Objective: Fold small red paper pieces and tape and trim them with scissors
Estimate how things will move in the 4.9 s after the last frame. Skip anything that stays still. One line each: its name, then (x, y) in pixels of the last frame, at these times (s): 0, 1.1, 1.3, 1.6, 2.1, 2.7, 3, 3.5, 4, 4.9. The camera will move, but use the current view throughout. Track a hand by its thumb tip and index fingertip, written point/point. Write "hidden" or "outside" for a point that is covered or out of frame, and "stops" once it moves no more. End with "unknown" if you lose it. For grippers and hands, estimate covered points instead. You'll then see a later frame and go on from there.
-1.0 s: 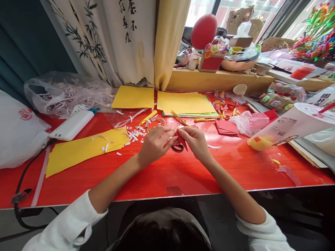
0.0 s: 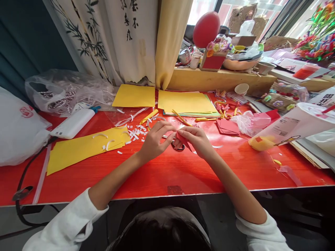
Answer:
small folded red paper piece: (184, 141) (174, 128) (172, 128) (173, 132) (173, 139) (165, 146) stops
black-handled scissors: (177, 144) (177, 144) (177, 144) (177, 144) (177, 144) (177, 144) (172, 140) (173, 142) (174, 137) (170, 129)
thin roll of white tape: hidden (156, 121) (156, 121) (156, 121) (156, 121) (156, 121) (157, 123) (158, 125) (156, 122) (151, 111)
left hand: (174, 134)/(176, 131) (175, 132)/(172, 138) (171, 133)/(168, 137) (176, 137)/(171, 137) (173, 128)/(168, 134) (168, 134)/(167, 138) (161, 129)/(164, 130) (161, 133)/(161, 134) (158, 125)/(159, 127) (153, 119)/(156, 116)
right hand: (179, 130)/(176, 139) (178, 126)/(174, 129) (174, 129)/(172, 131) (173, 132)/(173, 140) (173, 132)/(168, 139) (178, 130)/(177, 133) (176, 141)/(175, 137) (179, 149)/(176, 139) (181, 141)/(178, 140) (181, 136)/(175, 116)

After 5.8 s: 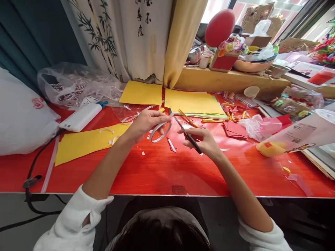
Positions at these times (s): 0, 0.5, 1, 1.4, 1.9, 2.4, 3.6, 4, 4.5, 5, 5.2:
thin roll of white tape: (161, 130) (160, 136) (162, 135) (164, 134) (165, 130) (172, 122) stops
short strip of white tape: hidden hidden hidden hidden hidden hidden (179, 131) (177, 131) (179, 138) stops
left hand: (171, 119)/(171, 122) (173, 125)/(172, 130) (174, 124)/(172, 130) (172, 119)/(173, 128) (173, 121)/(173, 119) (155, 100)/(155, 107) (174, 135)/(184, 126) (173, 138)/(182, 129) (174, 146)/(170, 144) (178, 139)/(179, 140) (176, 136)/(177, 134)
right hand: (180, 142)/(178, 136) (180, 144)/(176, 140) (180, 142)/(178, 143) (181, 143)/(180, 140) (177, 144)/(181, 143) (188, 133)/(186, 126) (183, 132)/(179, 129) (182, 133)/(180, 135) (179, 138)/(180, 141) stops

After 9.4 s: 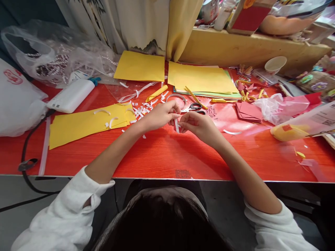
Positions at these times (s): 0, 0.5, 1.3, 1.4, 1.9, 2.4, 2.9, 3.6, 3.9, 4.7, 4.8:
small folded red paper piece: (176, 125) (177, 124) (183, 121) (182, 120) (181, 118) (181, 118) (180, 117) (181, 119) (181, 118) (182, 112) (183, 115)
left hand: (178, 116)/(180, 115) (179, 114)/(180, 113) (185, 113)/(186, 115) (185, 112)/(185, 115) (182, 110)/(183, 113) (183, 111)/(183, 113) (184, 111)/(183, 114) (183, 112)/(183, 114) (183, 111)/(183, 114) (182, 103)/(184, 94) (183, 106)/(185, 99)
right hand: (179, 123)/(182, 126) (180, 121)/(182, 122) (183, 120)/(180, 120) (184, 120)/(180, 117) (183, 120)/(179, 115) (182, 121)/(179, 115) (183, 121)/(179, 116) (184, 117)/(180, 115) (187, 112)/(181, 116) (187, 114)/(184, 112) (187, 114)/(184, 112)

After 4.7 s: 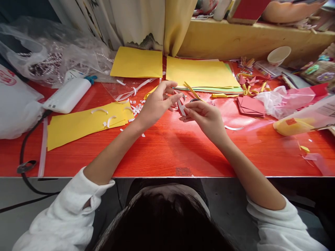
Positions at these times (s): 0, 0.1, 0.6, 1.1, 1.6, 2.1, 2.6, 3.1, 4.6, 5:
small folded red paper piece: (181, 108) (182, 111) (182, 112) (180, 114) (179, 115) (180, 117) (180, 117) (181, 116) (186, 119) (184, 123)
left hand: (181, 99)/(182, 89) (182, 102)/(183, 94) (182, 105)/(185, 97) (182, 107)/(184, 99) (182, 107)/(185, 100) (183, 108)/(184, 102) (182, 108)/(185, 101) (183, 107)/(184, 101) (179, 113)/(174, 115) (172, 108)/(177, 104)
right hand: (186, 110)/(183, 109) (186, 111)/(183, 109) (188, 108)/(186, 108) (185, 111)/(186, 113) (186, 110)/(186, 113) (185, 111)/(186, 114) (185, 111)/(187, 113) (189, 104)/(185, 109) (181, 117)/(186, 126) (187, 112)/(183, 105)

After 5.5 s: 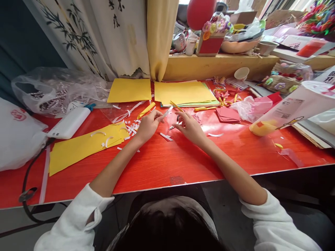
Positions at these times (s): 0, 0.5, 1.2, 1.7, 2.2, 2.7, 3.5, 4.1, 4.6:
small folded red paper piece: (166, 137) (166, 137) (166, 137) (166, 137) (166, 137) (166, 137) (166, 137) (166, 137) (168, 129)
thin roll of white tape: (166, 114) (167, 115) (168, 119) (171, 120) (169, 122) (174, 123) (179, 112) (173, 116) (173, 116)
left hand: (164, 117)/(164, 120) (176, 125)/(170, 122) (171, 121)/(170, 122) (170, 119)/(175, 112) (169, 120)/(170, 123) (169, 128)/(173, 124) (167, 126)/(170, 124) (168, 128)/(167, 131) (167, 125)/(168, 127)
right hand: (174, 125)/(174, 116) (172, 123)/(171, 122) (174, 124)/(170, 121) (174, 122)/(172, 122) (174, 123)/(172, 125) (173, 123)/(172, 127) (183, 117)/(178, 108) (168, 130)/(168, 125) (169, 130)/(168, 131)

